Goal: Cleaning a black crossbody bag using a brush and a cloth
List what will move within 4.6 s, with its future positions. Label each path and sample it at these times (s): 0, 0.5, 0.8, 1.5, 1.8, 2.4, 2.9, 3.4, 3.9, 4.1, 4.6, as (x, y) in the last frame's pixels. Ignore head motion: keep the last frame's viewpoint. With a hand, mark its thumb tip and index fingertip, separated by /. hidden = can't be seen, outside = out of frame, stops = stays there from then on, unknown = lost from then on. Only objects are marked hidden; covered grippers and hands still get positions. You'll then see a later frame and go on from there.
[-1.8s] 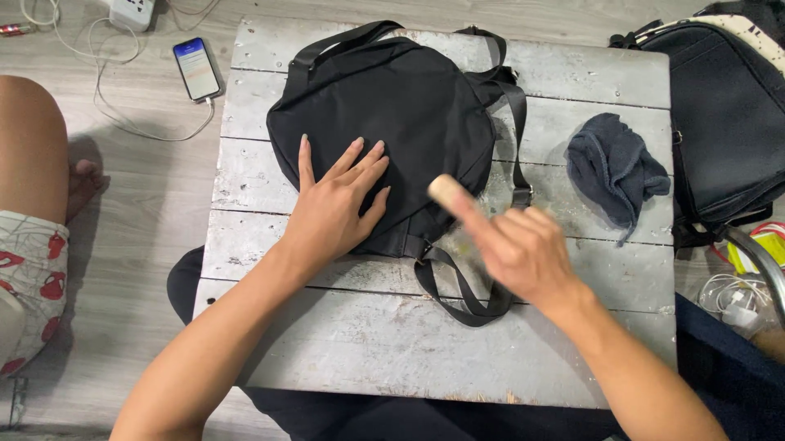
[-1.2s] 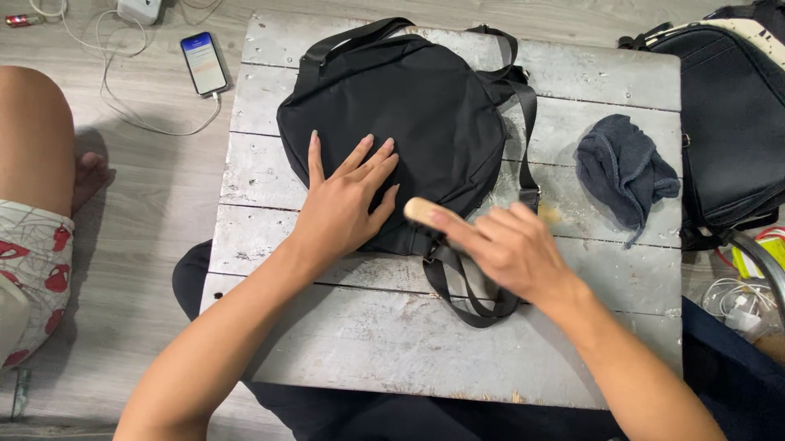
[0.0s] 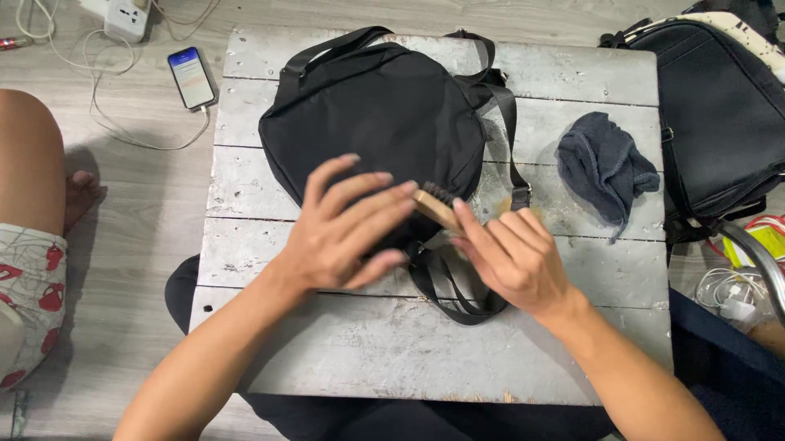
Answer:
black quilted crossbody bag: (374, 145) (375, 151) (377, 151) (369, 149) (371, 149) (370, 147) (376, 149) (374, 152) (374, 148) (374, 148) (368, 124)
wooden cleaning brush: (442, 212) (347, 153) (362, 154) (382, 158) (384, 161) (384, 156) (398, 159) (401, 169) (450, 233) (469, 194) (655, 126)
dark blue-gray cloth: (605, 167) (594, 152) (557, 151) (455, 206) (429, 214) (497, 173) (632, 122) (687, 131) (608, 153) stops
left hand: (405, 256)/(416, 203) (359, 169)/(333, 181) (371, 172)/(355, 147) (386, 174)/(372, 156) (387, 180)/(374, 159) (387, 174)/(375, 155) (396, 181)/(383, 155) (398, 196)/(390, 162) (430, 240)/(436, 220) (430, 279)/(429, 173) (380, 202)/(384, 175)
right hand: (455, 240)/(454, 207) (565, 155)/(633, 109) (558, 167)/(564, 123) (443, 223)/(413, 231) (427, 230)/(397, 242) (492, 185)/(451, 181) (643, 146)/(670, 98) (675, 145)/(727, 99) (446, 231)/(437, 210) (493, 196)/(500, 177) (648, 164)/(630, 153)

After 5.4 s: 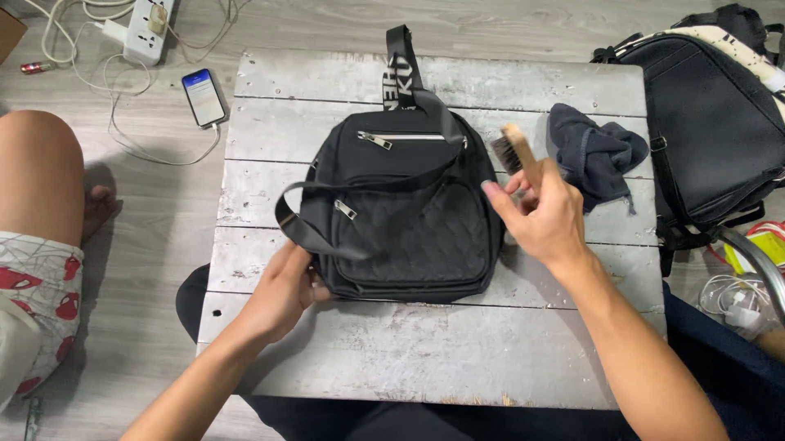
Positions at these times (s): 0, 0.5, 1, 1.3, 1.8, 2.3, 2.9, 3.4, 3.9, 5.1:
black quilted crossbody bag: (402, 206) (416, 212) (433, 215) (437, 221) (436, 223) (427, 227) (420, 211) (425, 214) (425, 214) (411, 208)
wooden cleaning brush: (522, 157) (517, 155) (526, 149) (519, 159) (538, 149) (468, 195) (433, 236) (459, 184) (454, 194) (482, 187)
left hand: (311, 239)/(334, 228) (391, 232)/(385, 201) (243, 230)/(237, 221) (300, 242)/(259, 205) (362, 158)/(346, 157) (362, 176)/(342, 168) (349, 164)/(330, 151) (358, 173)/(338, 162) (361, 174)/(339, 161) (348, 166)/(328, 156)
right hand: (491, 187)/(524, 188) (477, 201)/(517, 191) (496, 195)/(525, 184) (492, 193)/(526, 161) (491, 169)/(535, 135) (484, 209)/(480, 186) (460, 250)/(441, 225) (476, 203)/(467, 174) (472, 215)/(458, 187) (502, 210)/(492, 184)

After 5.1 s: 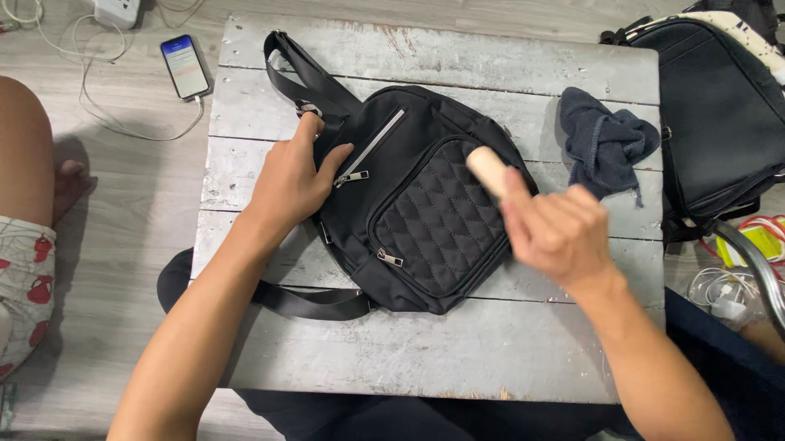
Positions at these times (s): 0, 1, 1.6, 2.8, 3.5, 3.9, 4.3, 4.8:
black quilted crossbody bag: (417, 196) (419, 184) (413, 181) (415, 179) (418, 183) (423, 200) stops
wooden cleaning brush: (494, 176) (430, 276) (503, 179) (429, 263) (468, 192) (459, 185) (467, 169) (405, 227)
left hand: (348, 147)/(327, 135) (342, 140)/(314, 127) (336, 139)/(308, 126) (335, 136)/(309, 126) (341, 145)/(314, 128) (353, 160)/(330, 143) stops
right hand: (514, 202)/(506, 174) (454, 289)/(436, 266) (521, 199)/(516, 176) (452, 274)/(436, 253) (487, 209)/(476, 189) (479, 204)/(467, 180) (483, 191)/(473, 163) (426, 242)/(411, 220)

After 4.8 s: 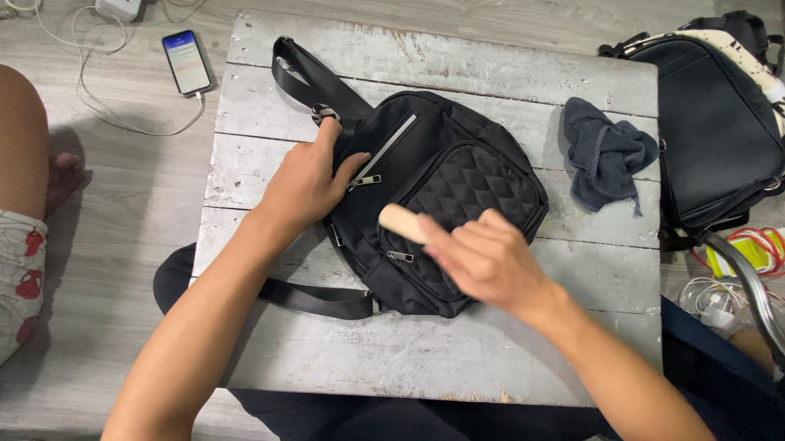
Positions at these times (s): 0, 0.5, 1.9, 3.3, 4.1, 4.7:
black quilted crossbody bag: (433, 202) (433, 201) (432, 198) (417, 183) (419, 186) (407, 184)
wooden cleaning brush: (412, 228) (417, 247) (445, 242) (524, 170) (487, 209) (515, 183)
left hand: (360, 157)/(340, 139) (360, 157)/(337, 140) (356, 149)/(337, 139) (343, 139)/(320, 125) (347, 142)/(319, 125) (332, 137)/(309, 124)
right hand: (432, 244)/(418, 221) (437, 263)/(423, 238) (468, 256)/(455, 236) (538, 191)/(533, 165) (505, 222)/(497, 203) (531, 204)/(526, 183)

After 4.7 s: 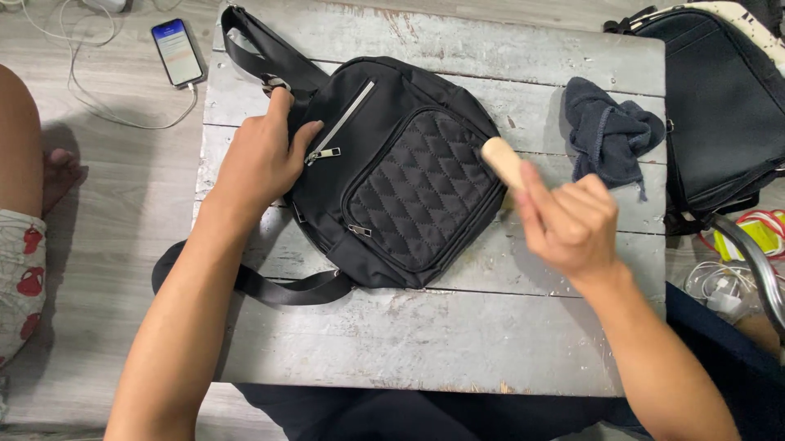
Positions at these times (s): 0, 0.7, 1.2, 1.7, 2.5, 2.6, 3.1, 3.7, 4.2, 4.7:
black quilted crossbody bag: (397, 172) (412, 162) (413, 161) (425, 153) (429, 153) (424, 154) (423, 155) (410, 136) (412, 137) (423, 139)
wooden cleaning brush: (509, 168) (426, 255) (427, 250) (423, 240) (419, 280) (456, 237) (461, 228) (451, 225) (447, 210) (432, 220)
left hand: (317, 125)/(293, 112) (319, 121)/(299, 113) (317, 122)/(297, 112) (320, 129)/(306, 119) (317, 110)/(282, 128) (319, 103)/(289, 102) (305, 127)/(328, 89) (336, 155)/(321, 113) (385, 230)/(359, 127) (412, 244)/(374, 139)
right hand: (525, 189)/(520, 167) (454, 267)/(434, 243) (451, 269)/(434, 246) (449, 257)/(435, 235) (446, 288)/(427, 269) (484, 250)/(470, 228) (485, 225)/(477, 272) (474, 240)/(468, 218) (467, 227)/(463, 200) (456, 240)/(448, 210)

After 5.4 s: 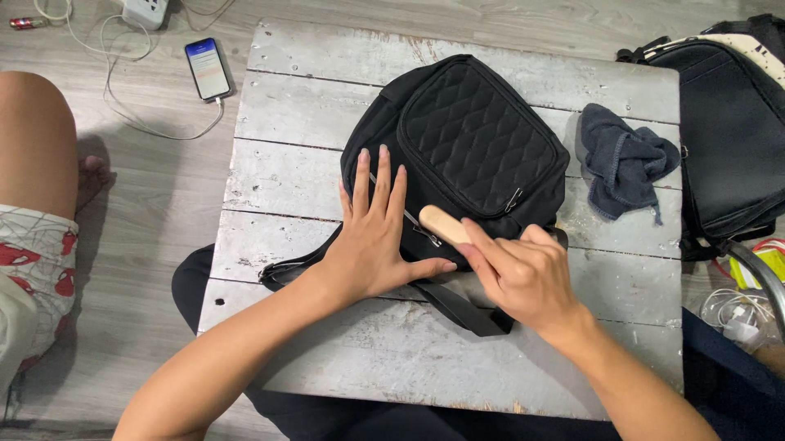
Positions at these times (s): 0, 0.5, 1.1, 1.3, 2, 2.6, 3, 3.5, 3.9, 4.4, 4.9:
black quilted crossbody bag: (454, 162) (458, 162) (467, 164) (466, 165) (473, 183) (478, 189) stops
wooden cleaning brush: (450, 229) (455, 230) (442, 234) (458, 214) (458, 215) (444, 218) (421, 216) (414, 210) (423, 201) (459, 211) (415, 218)
left hand: (450, 270)/(400, 172) (452, 267)/(411, 185) (393, 188)/(387, 135) (396, 200)/(376, 138) (420, 268)/(374, 164) (421, 286)/(388, 157) (421, 285)/(387, 157) (422, 286)/(383, 153) (421, 286)/(383, 152) (420, 288)/(389, 150) (416, 284)/(377, 150)
right hand: (470, 250)/(465, 219) (474, 247)/(466, 223) (460, 247)/(454, 226) (467, 235)/(464, 215) (474, 229)/(470, 204) (461, 235)/(452, 205) (438, 237)/(421, 206) (430, 231)/(414, 203) (441, 219)/(423, 190) (482, 238)/(472, 195) (434, 239)/(425, 205)

